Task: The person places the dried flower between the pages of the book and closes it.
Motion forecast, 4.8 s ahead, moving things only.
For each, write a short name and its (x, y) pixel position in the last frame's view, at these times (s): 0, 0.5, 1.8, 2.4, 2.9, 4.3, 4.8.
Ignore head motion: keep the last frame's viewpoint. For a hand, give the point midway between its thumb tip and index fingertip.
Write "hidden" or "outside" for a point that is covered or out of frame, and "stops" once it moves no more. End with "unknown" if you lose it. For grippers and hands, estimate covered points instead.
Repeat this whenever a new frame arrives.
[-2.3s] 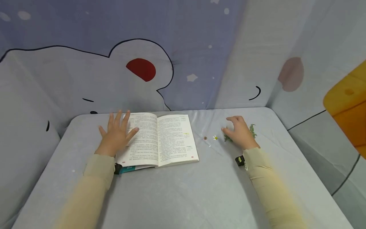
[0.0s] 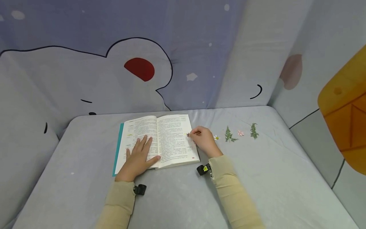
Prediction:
small dark red dried flower: (188, 135) (167, 137) (160, 140) (160, 140) (160, 140) (160, 140) hidden
right hand: (189, 134) (168, 136) (163, 137) (184, 147) (192, 158) (170, 143) (157, 140)

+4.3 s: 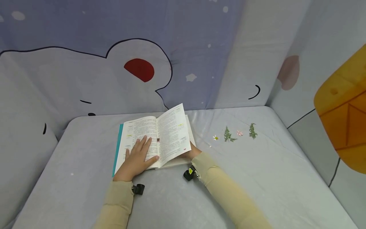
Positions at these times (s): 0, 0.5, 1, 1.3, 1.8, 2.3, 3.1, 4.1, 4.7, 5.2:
left hand: (153, 146) (136, 139) (132, 137) (145, 146) (147, 149) (147, 149) unknown
right hand: (170, 143) (157, 140) (152, 139) (152, 139) (161, 141) (192, 134) (216, 136) (216, 139) (215, 137) (212, 133)

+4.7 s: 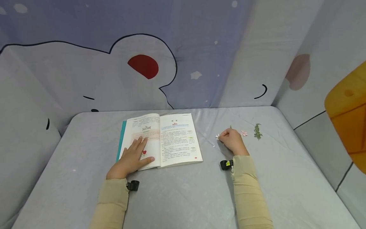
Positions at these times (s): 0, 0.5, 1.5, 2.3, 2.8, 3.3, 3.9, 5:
white and yellow dried daisy: (218, 137) (216, 132) (198, 133) (174, 136) (166, 136) stops
right hand: (218, 137) (215, 132) (197, 133) (174, 135) (166, 135) (165, 137) (165, 136) (182, 153)

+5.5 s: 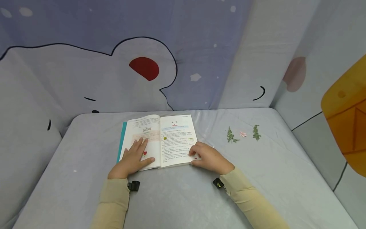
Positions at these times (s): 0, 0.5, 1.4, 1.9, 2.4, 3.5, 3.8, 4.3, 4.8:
right hand: (189, 159) (190, 158) (187, 151) (193, 132) (179, 131) (157, 136) stops

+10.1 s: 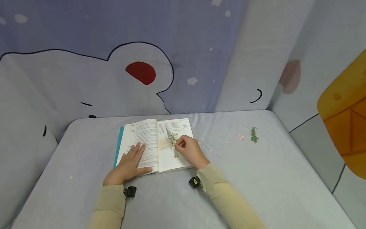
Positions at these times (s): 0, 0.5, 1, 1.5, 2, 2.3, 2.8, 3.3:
green dried fern sprig: (171, 138) (164, 141) stops
right hand: (175, 145) (169, 148) (166, 150) (166, 150) (182, 155) (190, 156) (191, 163) (190, 158)

